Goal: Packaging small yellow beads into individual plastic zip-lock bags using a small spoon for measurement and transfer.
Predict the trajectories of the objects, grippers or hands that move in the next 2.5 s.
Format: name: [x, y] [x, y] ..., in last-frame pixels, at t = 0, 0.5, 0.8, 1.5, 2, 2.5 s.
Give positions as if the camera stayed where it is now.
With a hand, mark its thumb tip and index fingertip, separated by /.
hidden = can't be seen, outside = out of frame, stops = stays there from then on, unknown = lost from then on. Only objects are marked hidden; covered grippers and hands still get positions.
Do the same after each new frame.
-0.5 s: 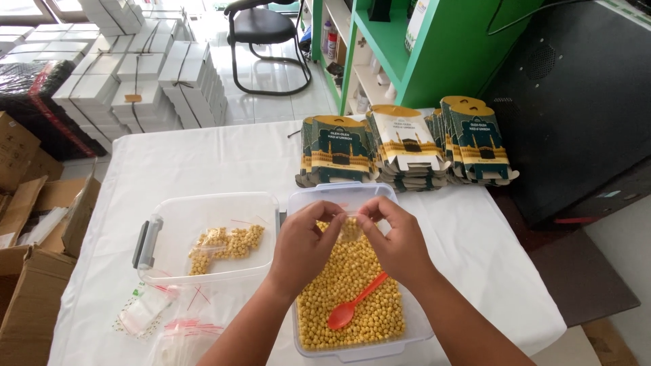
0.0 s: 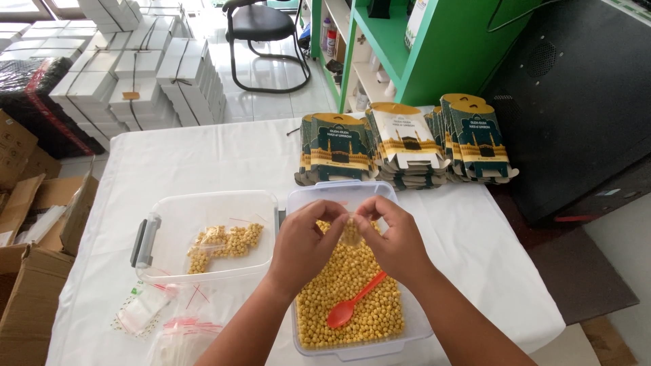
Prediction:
small zip-lock bag of yellow beads: [350, 230] [349, 231] [348, 231] [262, 206] [213, 252] [213, 252]
left hand: [345, 218]/[346, 218] [347, 221]/[346, 221] [343, 219]/[343, 221] [246, 187]/[248, 182] [172, 299]/[173, 309] [193, 365]/outside
right hand: [354, 217]/[357, 222] [351, 220]/[354, 224] [348, 219]/[352, 223] [344, 223]/[351, 220] [350, 235]/[358, 240] [353, 239]/[358, 244]

